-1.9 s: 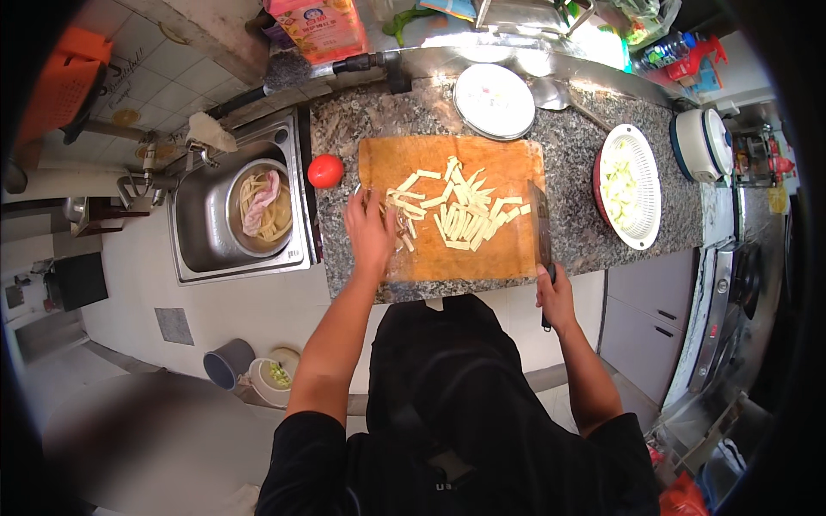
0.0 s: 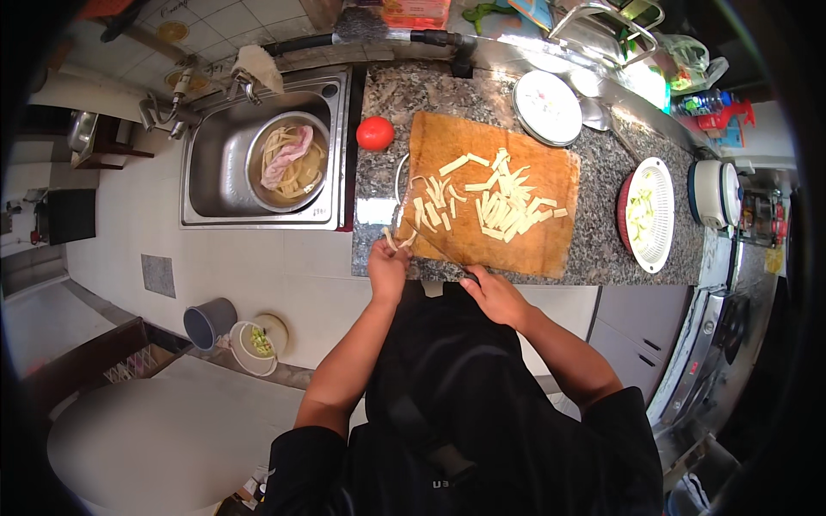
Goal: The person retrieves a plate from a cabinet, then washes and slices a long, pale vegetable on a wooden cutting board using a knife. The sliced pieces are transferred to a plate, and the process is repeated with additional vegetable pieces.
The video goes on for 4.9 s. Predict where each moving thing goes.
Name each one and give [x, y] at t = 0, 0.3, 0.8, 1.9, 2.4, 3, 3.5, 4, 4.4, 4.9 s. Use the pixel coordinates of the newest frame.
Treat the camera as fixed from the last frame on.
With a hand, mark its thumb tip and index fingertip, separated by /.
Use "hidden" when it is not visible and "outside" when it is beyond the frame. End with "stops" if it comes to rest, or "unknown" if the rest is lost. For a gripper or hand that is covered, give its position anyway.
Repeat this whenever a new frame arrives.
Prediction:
cleaver with black handle: [452, 261] [464, 254] [457, 263] [448, 261] [456, 262] [564, 250] [520, 231] [524, 228] [579, 160] [601, 169]
pile of cut pale vegetable strips: [503, 201] [503, 201] [503, 201] [503, 201] [503, 201] [502, 204] [494, 198] [510, 197] [563, 117] [547, 105]
left hand: [406, 245]/[399, 243] [411, 245]/[408, 240] [408, 243]/[400, 236] [404, 240]/[402, 236] [400, 237]/[397, 235] [468, 210]/[449, 163] [494, 239]/[470, 189] [528, 223]/[520, 200] [576, 142]/[568, 121] [524, 118]/[513, 101]
right hand: [465, 281]/[470, 271] [481, 283]/[485, 273] [475, 290]/[478, 278] [466, 287]/[472, 276] [472, 290]/[473, 280] [571, 265]/[552, 281] [521, 245]/[506, 258] [532, 249]/[518, 263] [579, 171]/[566, 188] [604, 190]/[594, 203]

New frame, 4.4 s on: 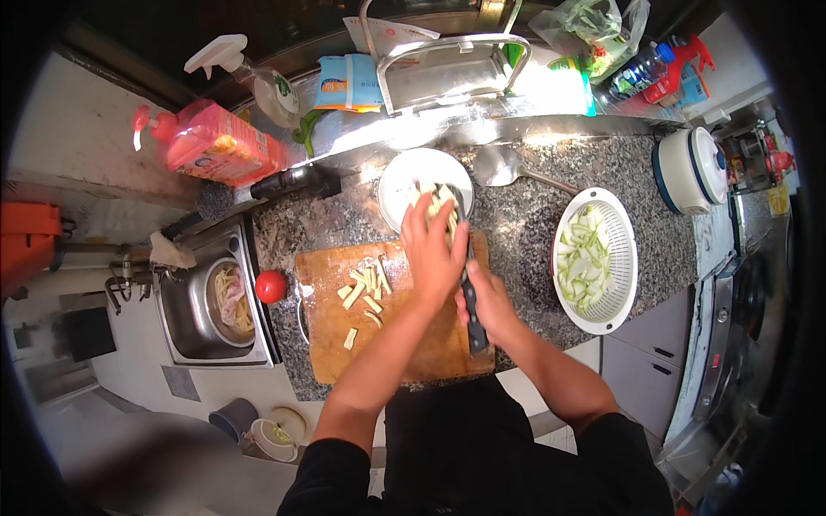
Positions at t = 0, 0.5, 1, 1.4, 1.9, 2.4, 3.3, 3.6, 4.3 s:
cleaver with black handle: [463, 258] [501, 253] [433, 328] stops
pile of cut pale vegetable strips: [438, 206] [423, 195] stops
small handful of pale vegetable pieces: [365, 290] [365, 290] [385, 293] [371, 300] [368, 307] [365, 307] [374, 319] [353, 320] hidden
left hand: [463, 229]/[449, 206] [394, 226]/[382, 207] [390, 291]/[388, 270] [365, 327]/[355, 295] [376, 334]/[357, 294] [357, 324]/[348, 297] [370, 317]/[373, 305] [356, 311]/[356, 305] [371, 287]/[356, 267]
right hand: [472, 266]/[461, 290] [514, 272]/[506, 290] [463, 347]/[479, 339] [439, 265]/[430, 250] [402, 294]/[367, 281] [388, 291]/[383, 287] [394, 331]/[392, 326] [366, 323]/[366, 316] [464, 232]/[460, 223]

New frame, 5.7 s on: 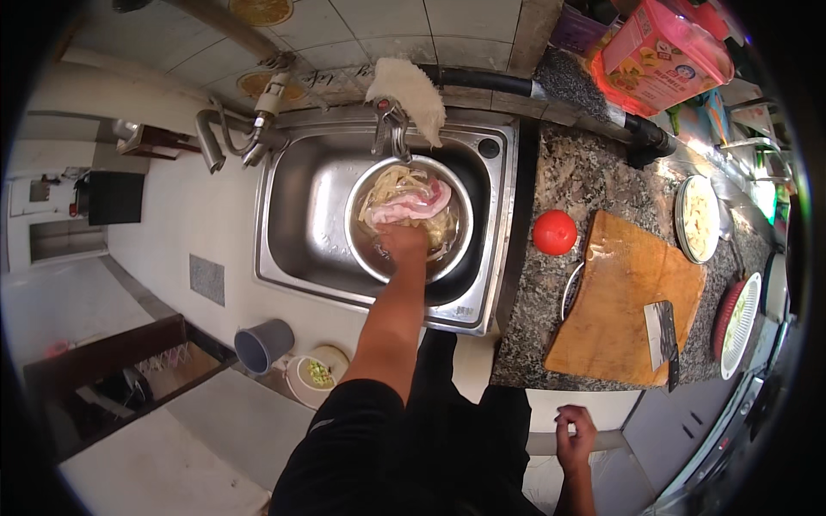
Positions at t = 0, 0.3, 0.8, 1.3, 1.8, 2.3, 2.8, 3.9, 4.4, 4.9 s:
cleaver with black handle: [663, 339] [663, 339] [663, 339] [663, 339] [641, 320] [673, 356] [668, 330] [665, 326] [639, 327] [638, 332]
bunch of long pale vegetable strips: [387, 219] [395, 223] [370, 209] [552, 225] [680, 275] [627, 287] [625, 293] [623, 304] [618, 301] [615, 303]
left hand: [401, 226]/[387, 228] [406, 233]/[408, 234] [341, 209]/[333, 208] [551, 249]/[512, 211] [659, 295]/[663, 274] [615, 326]/[622, 261] [630, 316]/[642, 280] [617, 339]/[626, 283] [605, 328]/[617, 294] [596, 329]/[604, 292]
right hand: [565, 417]/[564, 415] [546, 431]/[545, 427] [533, 422]/[535, 416] [597, 409]/[605, 399] [652, 362]/[663, 348] [659, 403]/[667, 399] [652, 379]/[664, 366] [655, 374]/[665, 355] [631, 378]/[641, 360] [627, 385]/[639, 367]

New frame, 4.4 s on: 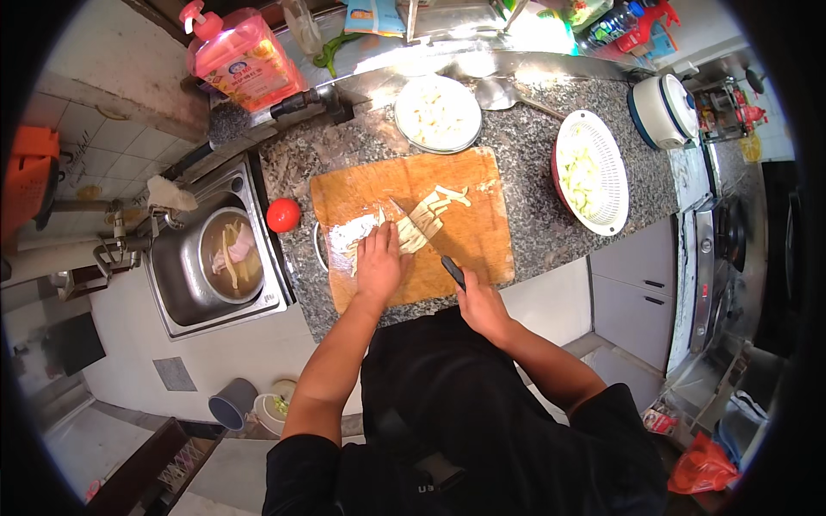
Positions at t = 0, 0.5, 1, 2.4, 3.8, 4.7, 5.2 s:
cleaver with black handle: [427, 241] [416, 247] [405, 232] [376, 253] [359, 290] [376, 288] [507, 218]
bunch of long pale vegetable strips: [410, 230] [405, 233] [399, 234] [392, 238] [395, 236] [395, 236] [402, 230]
left hand: [406, 258]/[393, 225] [394, 263]/[376, 230] [388, 267]/[370, 234] [365, 286]/[355, 265] [353, 291]/[350, 290] [348, 291]/[339, 280] [393, 279]/[361, 241]
right hand: [459, 289]/[464, 267] [449, 298]/[455, 276] [433, 286]/[441, 267] [409, 303]/[416, 285] [399, 319]/[402, 300] [419, 327]/[422, 307] [519, 256]/[520, 266]

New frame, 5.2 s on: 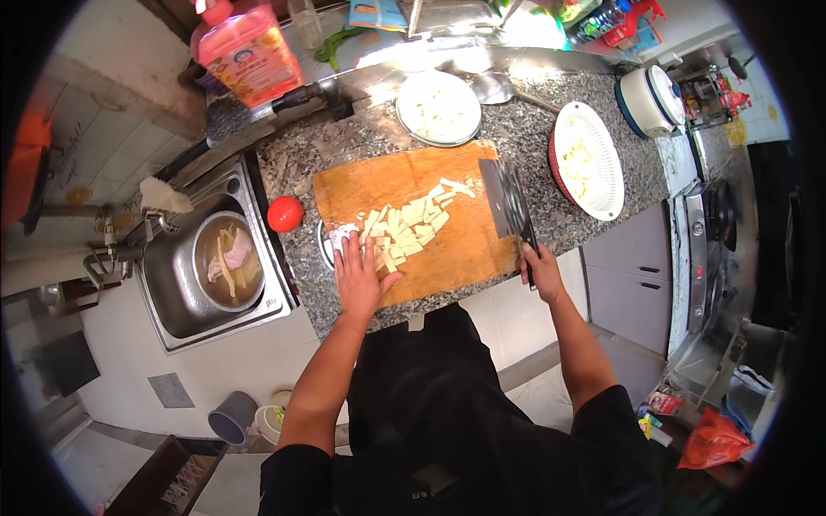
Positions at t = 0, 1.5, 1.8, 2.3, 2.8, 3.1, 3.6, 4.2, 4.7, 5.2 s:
cleaver with black handle: [511, 209] [485, 146] [502, 124] [509, 212] [454, 253] [428, 246] [426, 245] [456, 134] [516, 175] [476, 210]
bunch of long pale vegetable strips: [408, 226] [450, 103] [432, 110] [440, 107] stops
left hand: [400, 277]/[366, 239] [467, 107]/[454, 95] [448, 103]/[439, 95] [397, 194]/[397, 178] [415, 288]/[390, 224] [419, 265]/[399, 210] [413, 232]/[384, 206] [441, 119]/[429, 101] [370, 199]/[353, 186] [254, 278]/[255, 281]
right hand: [524, 247]/[525, 257] [490, 170]/[490, 181] [521, 157]/[519, 168] [534, 252]/[530, 253] [469, 299]/[469, 302] [440, 295]/[442, 302] [442, 289]/[443, 294] [477, 195]/[477, 198] [530, 219]/[526, 218] [490, 253]/[494, 260]

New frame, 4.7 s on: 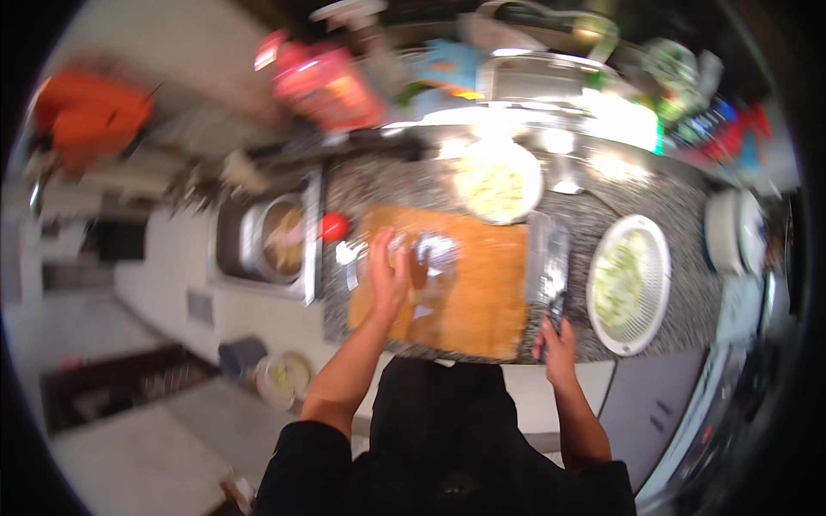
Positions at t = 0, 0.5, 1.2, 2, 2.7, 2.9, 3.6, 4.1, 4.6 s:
cleaver with black handle: [549, 271] [503, 288] [524, 288] [527, 290] [532, 292] [528, 291] [521, 286] [507, 280] [507, 283]
bunch of long pale vegetable strips: hidden [292, 246] [288, 234] [304, 249] [313, 245] [307, 246] [294, 247] [261, 212] [296, 248]
left hand: [400, 246]/[391, 229] [304, 260]/[304, 262] [299, 247]/[288, 246] [307, 251]/[305, 248] [315, 240]/[301, 230] [313, 250]/[307, 247] [296, 245]/[300, 243] [253, 224]/[254, 221] [281, 252]/[284, 243]
right hand: [542, 319]/[541, 316] [496, 332]/[497, 340] [510, 332]/[506, 346] [511, 333]/[508, 346] [514, 336]/[511, 347] [512, 334]/[508, 347] [504, 329]/[502, 339] [494, 323]/[494, 333] [492, 329]/[494, 333]

